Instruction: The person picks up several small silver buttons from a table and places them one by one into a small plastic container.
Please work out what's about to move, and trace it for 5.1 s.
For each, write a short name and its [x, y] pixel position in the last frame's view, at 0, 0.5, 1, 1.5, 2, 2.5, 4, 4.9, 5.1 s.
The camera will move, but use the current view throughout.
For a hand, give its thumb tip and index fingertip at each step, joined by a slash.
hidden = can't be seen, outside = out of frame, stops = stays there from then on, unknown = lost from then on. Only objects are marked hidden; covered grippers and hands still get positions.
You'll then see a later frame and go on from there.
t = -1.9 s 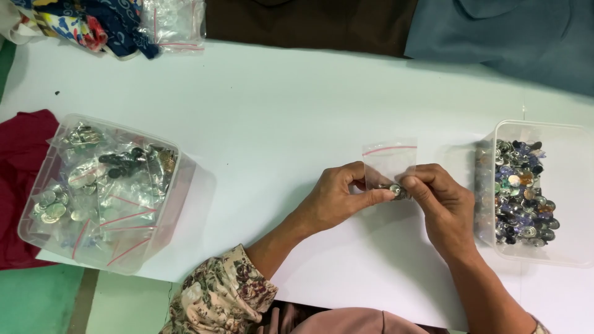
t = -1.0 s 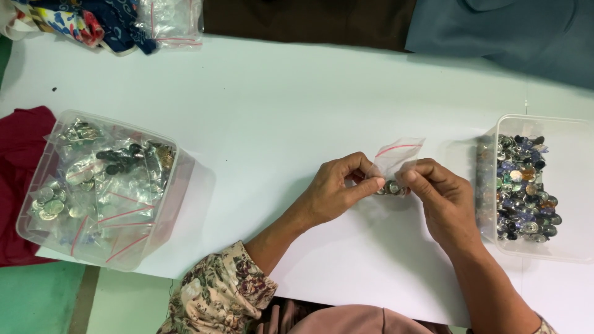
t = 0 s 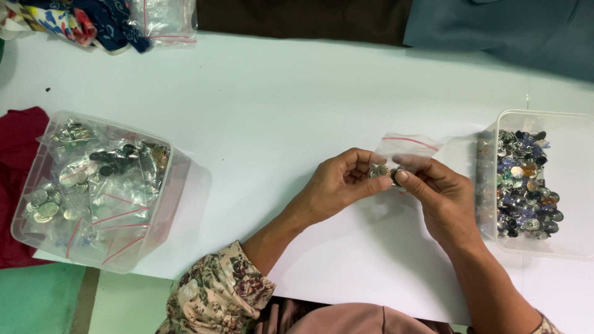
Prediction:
small zip bag filled with silver buttons: [401, 160] [399, 167] [396, 167] [392, 177] [397, 175] [392, 166] [393, 186] [396, 186] [396, 182]
left hand: [386, 184]/[382, 169] [386, 196]/[382, 178] [384, 181]/[377, 183] [380, 187]/[378, 190] [385, 197]/[379, 194] [383, 185]/[380, 182] [385, 185]/[383, 180] [380, 185]/[380, 184] [382, 181]/[382, 178]
right hand: [397, 173]/[399, 167] [387, 185]/[392, 164] [397, 179]/[398, 168] [416, 174]/[414, 166] [390, 184]/[391, 178] [396, 182]/[396, 182] [403, 182]/[399, 179] [389, 196]/[393, 174] [369, 195]/[369, 190]

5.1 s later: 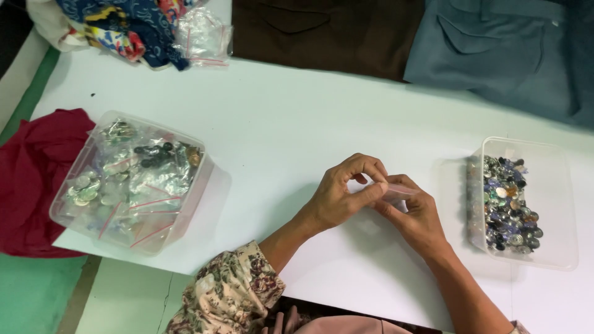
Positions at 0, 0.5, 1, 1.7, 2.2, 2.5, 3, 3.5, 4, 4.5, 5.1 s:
small zip bag filled with silver buttons: [395, 191] [350, 197] [127, 176] [114, 170] hidden hidden hidden hidden hidden hidden hidden
empty clear zip bag with red seal: hidden hidden hidden hidden hidden hidden hidden [251, 79] [252, 85] [254, 90] [246, 97]
left hand: [384, 188]/[383, 185] [319, 198]/[315, 192] [82, 203]/[77, 194] [83, 199]/[95, 190] [278, 141]/[284, 129] [251, 81]/[234, 62] [239, 80]/[237, 69] [253, 89]/[248, 87] [258, 69]/[238, 63] [238, 78]/[228, 62] [270, 94]/[236, 80]
right hand: [371, 203]/[371, 199] [355, 214]/[347, 203] [162, 170]/[147, 159] [169, 152]/[140, 152] [276, 98]/[264, 97] [274, 73]/[263, 63] [258, 68]/[253, 70] [272, 90]/[270, 88] [270, 98]/[270, 98] [272, 98]/[270, 96] [280, 100]/[277, 96]

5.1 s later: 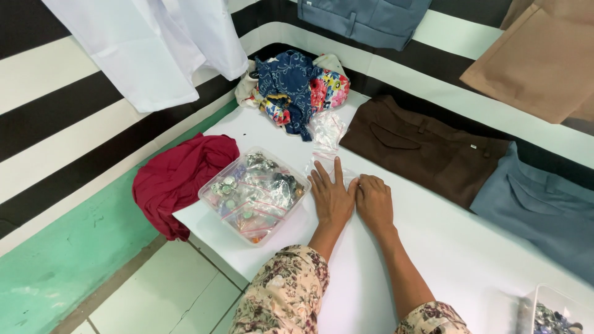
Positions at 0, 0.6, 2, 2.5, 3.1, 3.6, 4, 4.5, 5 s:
empty clear zip bag with red seal: [340, 173] [338, 218] [360, 217] stops
empty clear zip bag with red seal: [318, 164] [312, 211] [338, 202] stops
clear plastic tub of loose mixed buttons: [561, 315] [561, 315] [561, 315] [561, 315] [541, 327] outside outside stops
left hand: [357, 179]/[336, 160] [352, 241]/[334, 209] [548, 307]/[557, 297] [541, 318]/[548, 321] [505, 317]/[521, 308] outside outside outside [492, 322]/[554, 327]
right hand: [359, 187]/[357, 184] [350, 246]/[351, 229] outside/[568, 318] outside outside outside outside outside outside/[517, 329]

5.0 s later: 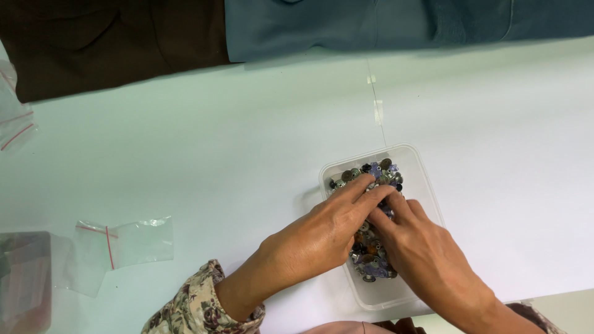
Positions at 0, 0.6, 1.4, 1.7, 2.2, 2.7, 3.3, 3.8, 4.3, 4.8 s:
small silver button stud: hidden hidden hidden hidden hidden hidden [328, 201] [249, 206] hidden hidden
small silver button stud: hidden hidden hidden hidden hidden hidden [346, 198] [265, 199] hidden hidden
left hand: [339, 230]/[389, 190] [342, 208]/[375, 165] [339, 208]/[374, 172] [340, 205]/[370, 170] [341, 195]/[370, 172] [361, 186]/[394, 187] [336, 171]/[375, 170] [242, 184]/[275, 173] [260, 219]/[278, 186] [253, 209]/[270, 175]
right hand: [399, 232]/[368, 201] [354, 264]/[349, 230] [394, 219]/[372, 220] [385, 217]/[378, 226] [362, 223]/[358, 213] [381, 223]/[372, 210] [391, 208]/[386, 198] [356, 260]/[341, 241] [268, 222]/[259, 211] [284, 190]/[279, 191]

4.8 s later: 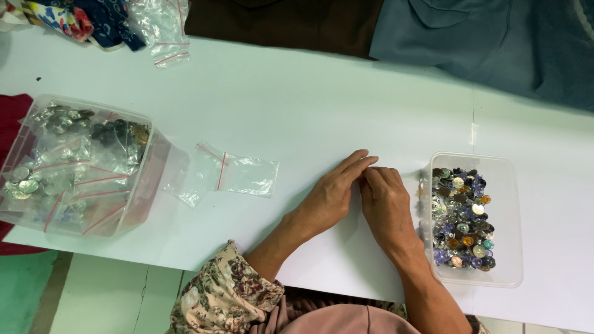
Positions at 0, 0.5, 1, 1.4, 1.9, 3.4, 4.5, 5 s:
left hand: [342, 184]/[372, 158] [338, 178]/[363, 151] [371, 176]/[384, 156] [439, 221]/[452, 225] [449, 200]/[450, 200] [447, 203]/[446, 202] [450, 197]/[454, 196] [405, 228]/[407, 219]
right hand: [366, 178]/[362, 177] [361, 181]/[359, 170] [393, 205]/[388, 185] [487, 217]/[482, 207] [468, 217]/[469, 217] [469, 215]/[469, 215] [467, 211]/[474, 214] [423, 237]/[427, 233]

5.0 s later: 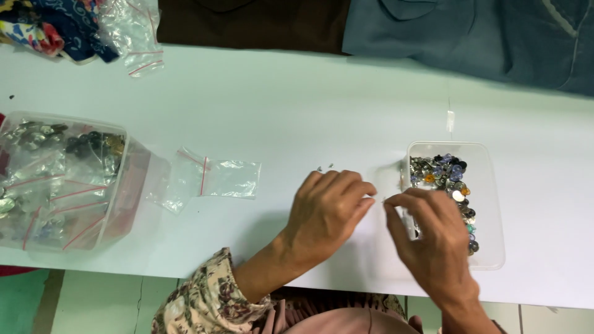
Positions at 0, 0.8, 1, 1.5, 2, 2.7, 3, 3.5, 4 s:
small silver button stud: [373, 197] hidden hidden hidden [341, 189] stops
small silver button stud: [384, 200] [321, 181] [322, 186] stops
small silver button stud: hidden hidden hidden hidden hidden hidden hidden [332, 189] [314, 188]
small silver button stud: hidden hidden hidden hidden hidden hidden hidden [352, 204] [328, 188]
left hand: [372, 199]/[372, 190] [308, 177]/[313, 169] [311, 177]/[315, 169] [373, 194]/[382, 182] [416, 216]/[414, 208] [415, 209]/[412, 208] [422, 200]/[420, 196] [325, 186]/[323, 190] [310, 186]/[308, 183]
right hand: [389, 206]/[392, 202] [339, 192]/[328, 184] [341, 197]/[328, 187] [397, 256]/[390, 238] [433, 224]/[429, 217] [435, 207]/[435, 203] [437, 199]/[440, 202] [357, 207]/[360, 199] [336, 185]/[333, 181]

